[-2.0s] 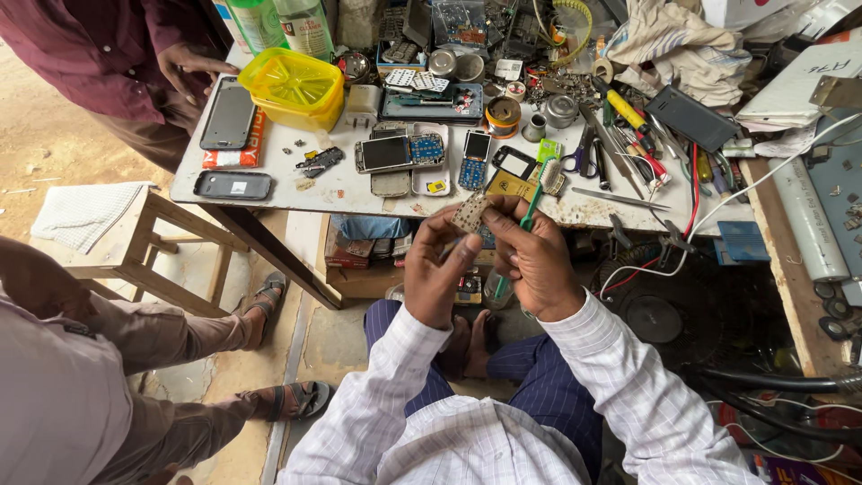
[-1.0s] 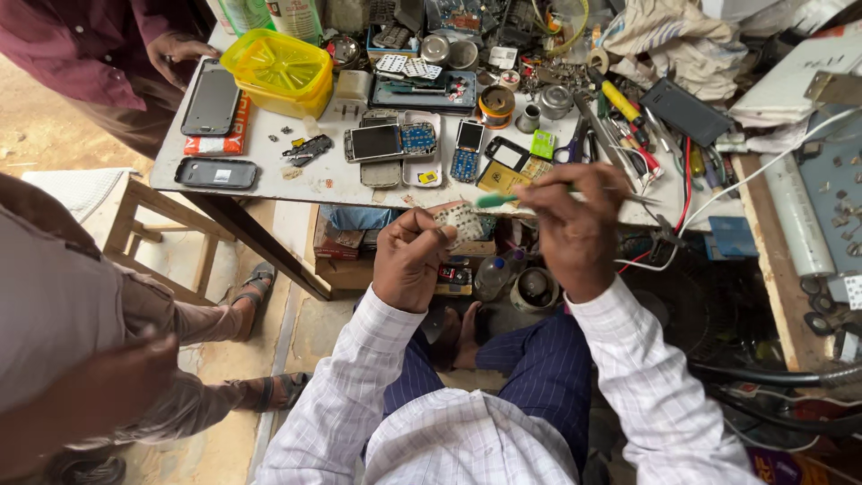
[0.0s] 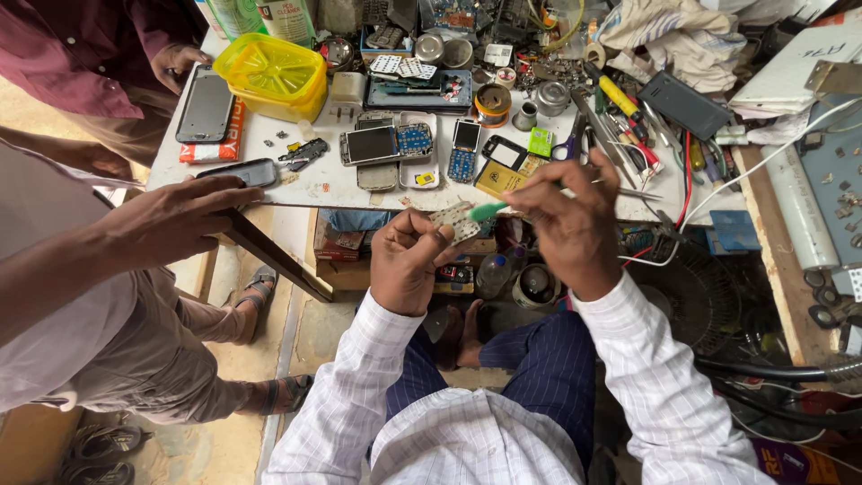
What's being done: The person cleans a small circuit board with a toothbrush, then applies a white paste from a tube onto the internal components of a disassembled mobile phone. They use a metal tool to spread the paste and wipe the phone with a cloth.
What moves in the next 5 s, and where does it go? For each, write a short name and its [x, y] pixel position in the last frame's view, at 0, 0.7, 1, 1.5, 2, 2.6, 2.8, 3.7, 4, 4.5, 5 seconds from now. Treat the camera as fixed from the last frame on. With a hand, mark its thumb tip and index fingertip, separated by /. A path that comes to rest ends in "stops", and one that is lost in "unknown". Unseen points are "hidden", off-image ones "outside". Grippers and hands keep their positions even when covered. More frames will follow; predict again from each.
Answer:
small white keypad circuit sheet: [455, 222] [457, 219] [457, 216] [460, 212] [463, 215] [464, 219] [461, 219] [468, 230] [496, 241] [500, 233] [520, 234]
green toothbrush: [533, 195] [533, 201] [533, 204] [526, 207] [527, 208] [546, 200] [541, 197] [629, 148] [649, 76] [641, 106] [641, 106]
left hand: [444, 230]/[434, 237] [444, 229]/[434, 239] [443, 225]/[436, 232] [448, 220]/[432, 234] [449, 224]/[440, 233] [450, 224]/[439, 230] [450, 224]/[440, 232] [459, 237]/[448, 245] [480, 248]/[482, 251] [489, 248]/[486, 245] [486, 274]/[438, 205]
right hand: [513, 206]/[506, 203] [525, 201]/[515, 201] [524, 210]/[503, 216] [511, 211]/[491, 213] [525, 205]/[505, 211] [539, 197]/[526, 197] [525, 204]/[508, 207] [609, 131]/[605, 140] [653, 81]/[665, 45] [530, 244]/[581, 149] [541, 236]/[569, 182]

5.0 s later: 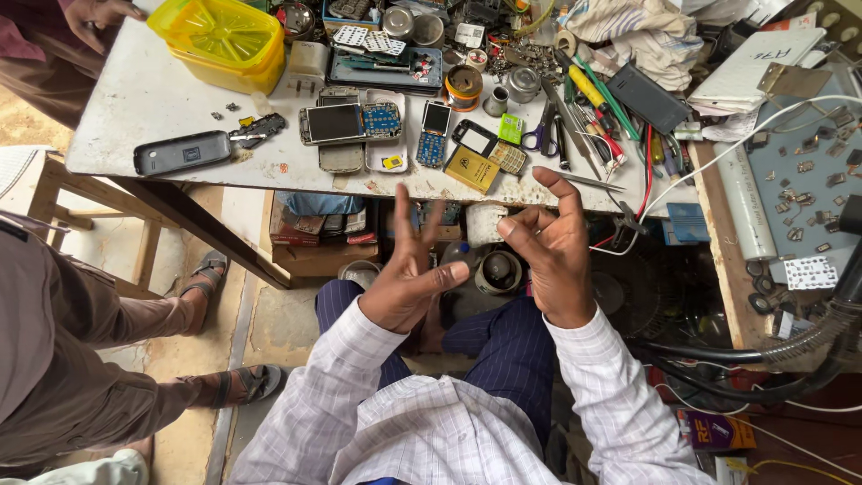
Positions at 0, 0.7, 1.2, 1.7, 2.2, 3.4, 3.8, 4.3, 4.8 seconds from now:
small white keypad circuit sheet: [488, 222] [479, 234] [479, 233] [500, 200] [478, 136] stops
left hand: [452, 263]/[403, 190] [457, 251]/[439, 211] [454, 252]/[437, 212] [428, 252]/[427, 228] [366, 300]/[331, 264] [374, 307]/[392, 316] [460, 346]/[463, 300] [376, 319]/[318, 291] [371, 318]/[316, 290]
right hand: [508, 226]/[537, 171] [499, 236]/[515, 198] [497, 233]/[514, 196] [515, 203]/[540, 164] [496, 133]/[493, 113] [442, 289]/[444, 313] [447, 299]/[427, 266] [646, 135]/[641, 115] [650, 79]/[654, 59]

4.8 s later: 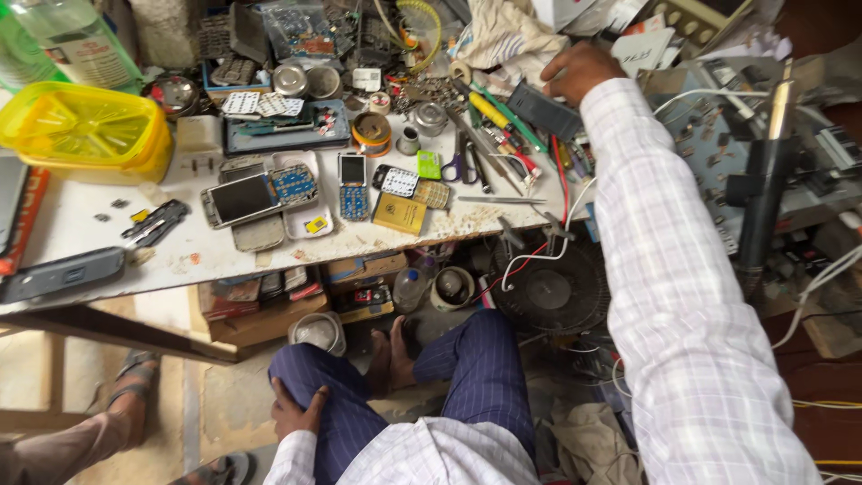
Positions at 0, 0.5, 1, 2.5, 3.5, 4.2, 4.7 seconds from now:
striped off-white cloth: [512, 38] [486, 27] [491, 84] stops
white paste tube: hidden hidden hidden [414, 301] [409, 314] [426, 334] [428, 347]
small black tube cap: hidden hidden hidden [421, 270] [451, 139] hidden hidden
left hand: [330, 377]/[264, 364] [332, 375]/[266, 363] [331, 375]/[265, 362] [427, 313]/[431, 286] [410, 315]/[430, 285] [393, 337]/[383, 293] [379, 339]/[380, 328]
right hand: [542, 91]/[542, 73] [533, 51]/[528, 46] [550, 100]/[572, 72] [432, 266]/[402, 246] [453, 140]/[455, 115] [416, 347]/[414, 305] [411, 357]/[409, 320]

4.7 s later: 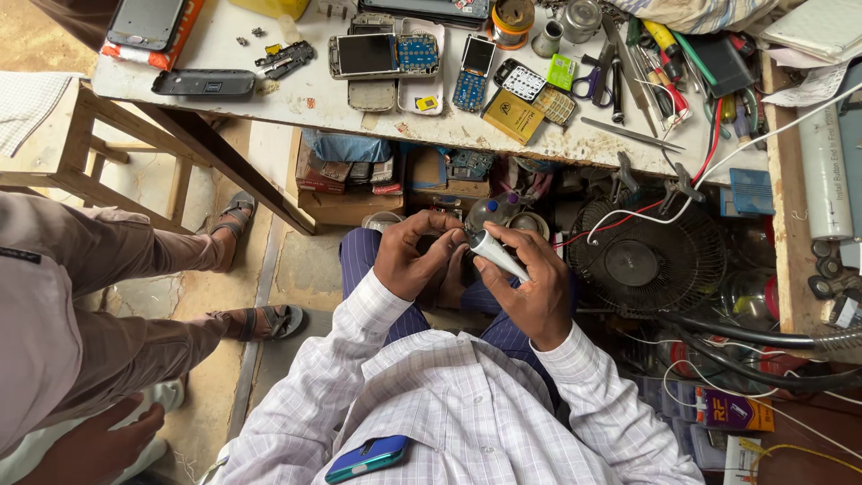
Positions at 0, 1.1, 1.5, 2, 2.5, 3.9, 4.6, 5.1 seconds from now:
white paste tube: [500, 257] [491, 261] [491, 267] [518, 252] [526, 250] [491, 250] [488, 237] [539, 234]
disassembled phone with large screen and blue keypad board: [382, 54] [382, 54] [382, 54] [382, 54] [391, 51] [444, 258] [429, 273] [429, 264]
left hand: [453, 237]/[457, 227] [447, 240]/[443, 226] [448, 229]/[457, 221] [409, 181]/[398, 198] [387, 65]/outside [460, 295]/[423, 236] [393, 258]/[424, 231] [397, 247]/[422, 211]
right hand: [479, 261]/[490, 225] [475, 262]/[486, 229] [497, 262]/[478, 239] [537, 249]/[517, 228] [535, 250]/[524, 226] [491, 261]/[495, 230] [490, 248]/[494, 220] [547, 240]/[542, 222]

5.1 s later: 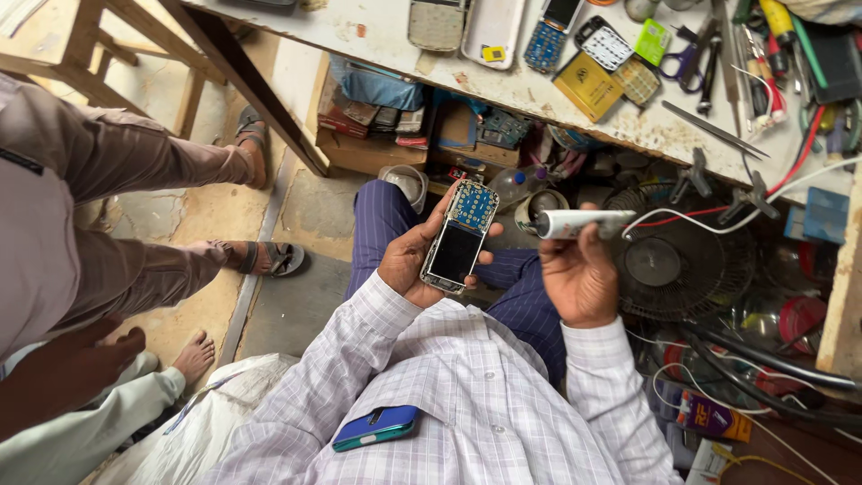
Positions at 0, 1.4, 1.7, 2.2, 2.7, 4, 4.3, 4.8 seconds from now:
white paste tube: [583, 224] [544, 233] [544, 233] [546, 233] [540, 236] [552, 231] stops
left hand: [431, 214]/[461, 178] [448, 215]/[473, 179] stops
right hand: [591, 232]/[588, 211] [548, 238]/[550, 224] [547, 239]/[550, 224] [548, 239]/[550, 226] [538, 244]/[544, 228] [552, 240]/[558, 223] stops

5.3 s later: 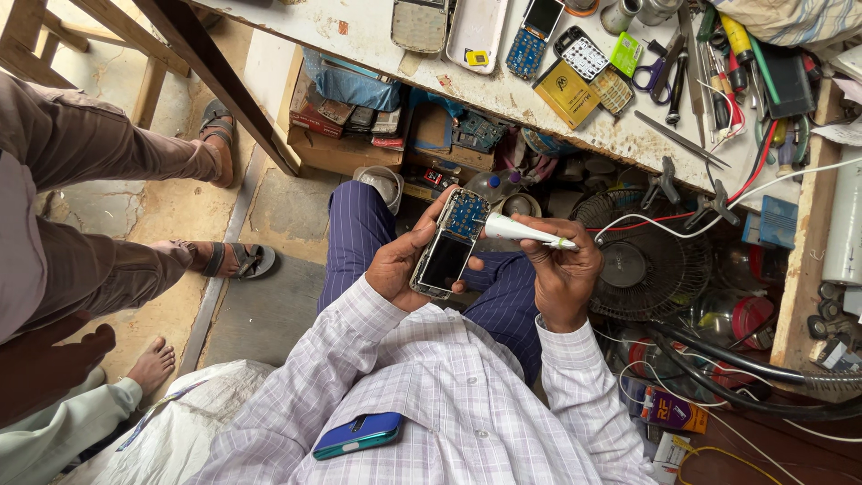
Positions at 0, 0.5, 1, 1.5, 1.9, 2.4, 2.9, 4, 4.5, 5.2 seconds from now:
white paste tube: [527, 232] [530, 228] [532, 226] [538, 223] [536, 222] [533, 228] [528, 231] [609, 206] [521, 240] [537, 234]
right hand: [523, 241]/[535, 226] [527, 235]/[537, 221] [530, 234]/[540, 219] [532, 229]/[542, 214] [532, 228]/[544, 214] [527, 234]/[540, 225] [523, 238]/[536, 227] [611, 214]/[612, 203] [520, 237]/[515, 231] [536, 242]/[548, 229]

